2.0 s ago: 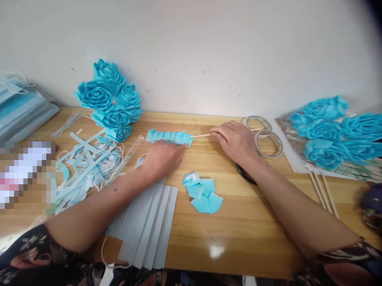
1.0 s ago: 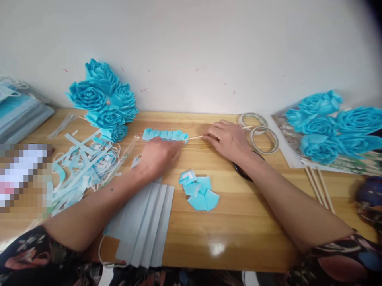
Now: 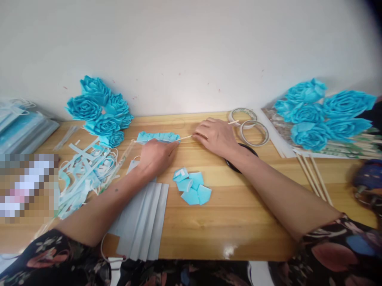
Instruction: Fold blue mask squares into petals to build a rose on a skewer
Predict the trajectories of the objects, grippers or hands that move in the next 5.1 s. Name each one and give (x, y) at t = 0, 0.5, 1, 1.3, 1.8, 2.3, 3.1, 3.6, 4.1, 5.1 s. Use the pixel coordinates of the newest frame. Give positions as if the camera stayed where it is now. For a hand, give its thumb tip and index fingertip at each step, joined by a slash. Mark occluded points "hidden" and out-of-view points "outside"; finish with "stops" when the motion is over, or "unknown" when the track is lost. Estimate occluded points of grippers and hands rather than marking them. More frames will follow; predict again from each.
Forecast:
thin wooden skewer: (209, 130) (210, 130) (209, 126) (214, 123) (213, 127) (211, 129) (212, 130) (217, 126) (211, 119) (198, 119)
left hand: (174, 147)/(175, 147) (173, 149)/(175, 145) (173, 150)/(174, 147) (174, 149)/(174, 148) (174, 151)/(176, 145) (174, 151)/(176, 144) (163, 144)/(166, 140) (166, 147)/(168, 146) (165, 147)/(167, 146) (166, 148)/(166, 154)
right hand: (193, 134)/(197, 137) (193, 133)/(197, 135) (197, 127)/(201, 131) (202, 124)/(201, 126) (197, 132)/(199, 134) (195, 134)/(197, 136) (195, 134)/(200, 138) (202, 127)/(203, 130) (196, 122)/(196, 126) (184, 126)/(185, 131)

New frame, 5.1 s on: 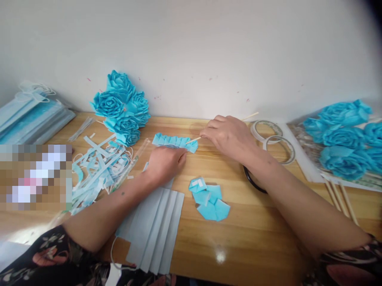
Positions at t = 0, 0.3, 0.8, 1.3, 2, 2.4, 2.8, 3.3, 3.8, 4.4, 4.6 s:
thin wooden skewer: (223, 128) (228, 127) (231, 128) (244, 136) (247, 137) (250, 136) (251, 137) (280, 130) (265, 134) (253, 137) (251, 138)
left hand: (183, 154)/(181, 159) (178, 145)/(177, 146) (178, 142)/(177, 140) (188, 136)/(182, 139) (189, 137)/(182, 142) (188, 139)/(188, 142) (183, 145)/(183, 148) (184, 143)/(181, 149) (182, 146)/(186, 145) (182, 145)/(187, 144) (179, 142)/(186, 140)
right hand: (206, 133)/(205, 139) (207, 133)/(207, 140) (207, 133)/(206, 140) (208, 135)/(205, 140) (209, 134)/(206, 139) (208, 134)/(205, 138) (209, 134)/(206, 138) (215, 125)/(213, 128) (211, 131)/(212, 136) (207, 134)/(208, 139) (207, 134)/(207, 139)

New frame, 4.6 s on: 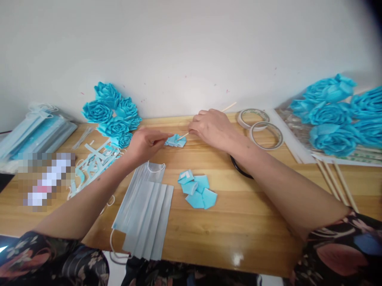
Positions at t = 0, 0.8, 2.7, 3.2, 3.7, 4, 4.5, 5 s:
thin wooden skewer: (207, 122) (208, 120) (275, 158) stops
left hand: (165, 138)/(173, 137) (169, 149)/(173, 147) unknown
right hand: (191, 128)/(194, 133) (193, 127)/(194, 131) (228, 158)/(219, 149) (213, 153)/(208, 144) (202, 139)/(197, 133) (194, 136)/(193, 139) (190, 134)/(188, 136) (188, 133)/(185, 135)

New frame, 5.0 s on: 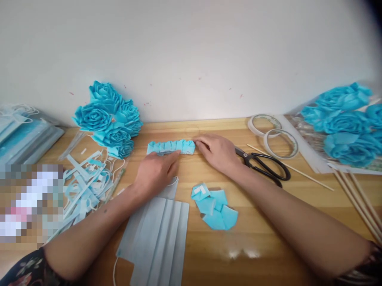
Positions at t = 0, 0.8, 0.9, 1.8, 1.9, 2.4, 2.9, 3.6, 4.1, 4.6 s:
left hand: (173, 161)/(178, 154) (178, 167)/(181, 161) (179, 167)/(181, 161) (179, 167)/(180, 163) (179, 167)/(181, 162) (179, 168)/(181, 161) (179, 168)/(181, 161) (180, 168)/(180, 163) (180, 168)/(180, 163) (177, 168)/(182, 154)
right hand: (198, 141)/(193, 142) (195, 143)/(190, 135) (194, 144)/(189, 135) (198, 135)/(191, 138) (196, 138)/(191, 144) (190, 145)/(189, 153) (191, 146)/(188, 152) (191, 147)/(185, 151) (191, 146)/(184, 146) (190, 156)/(197, 161)

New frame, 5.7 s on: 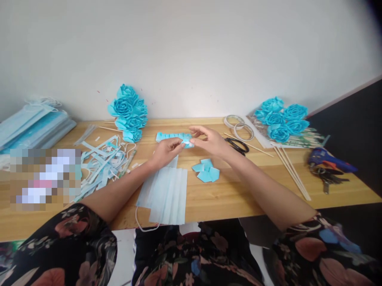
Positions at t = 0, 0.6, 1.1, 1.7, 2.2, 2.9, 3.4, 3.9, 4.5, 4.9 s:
left hand: (185, 144)/(178, 152) (180, 138)/(179, 141) (184, 145)/(184, 144) (182, 146)/(183, 146) (181, 145)/(182, 148) (182, 136)/(182, 140) (186, 142)/(182, 147) (188, 141)/(183, 146) (190, 144)/(185, 147) (190, 147)/(187, 150)
right hand: (190, 141)/(188, 130) (188, 146)/(187, 148) (189, 145)/(187, 146) (190, 147)/(185, 149) (190, 147)/(186, 147) (191, 145)/(187, 146) (188, 146)/(190, 150) (191, 145)/(190, 149) (191, 146)/(194, 153) (192, 148)/(196, 154)

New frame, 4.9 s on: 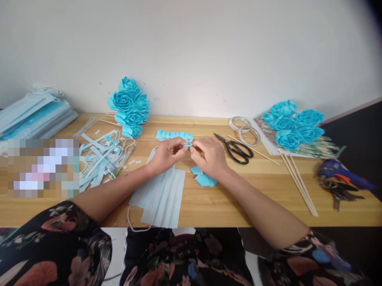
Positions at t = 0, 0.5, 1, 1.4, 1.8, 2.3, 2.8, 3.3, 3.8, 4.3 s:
folded blue mask petal: (187, 145) (188, 145) (189, 146) (188, 145) (188, 146) (188, 146) (191, 152) (189, 146) stops
left hand: (189, 148)/(186, 151) (188, 148)/(188, 152) (187, 149)/(187, 153) (186, 148)/(186, 151) (188, 147)/(187, 151) (189, 147)/(187, 151) (191, 149)/(186, 153) (184, 142)/(184, 139) (186, 147)/(187, 147) (183, 145)/(185, 148)
right hand: (192, 149)/(196, 156) (192, 150)/(197, 155) (192, 150)/(197, 156) (191, 151)/(195, 155) (193, 150)/(198, 156) (193, 148)/(198, 156) (199, 140)/(196, 145) (195, 144)/(194, 148) stops

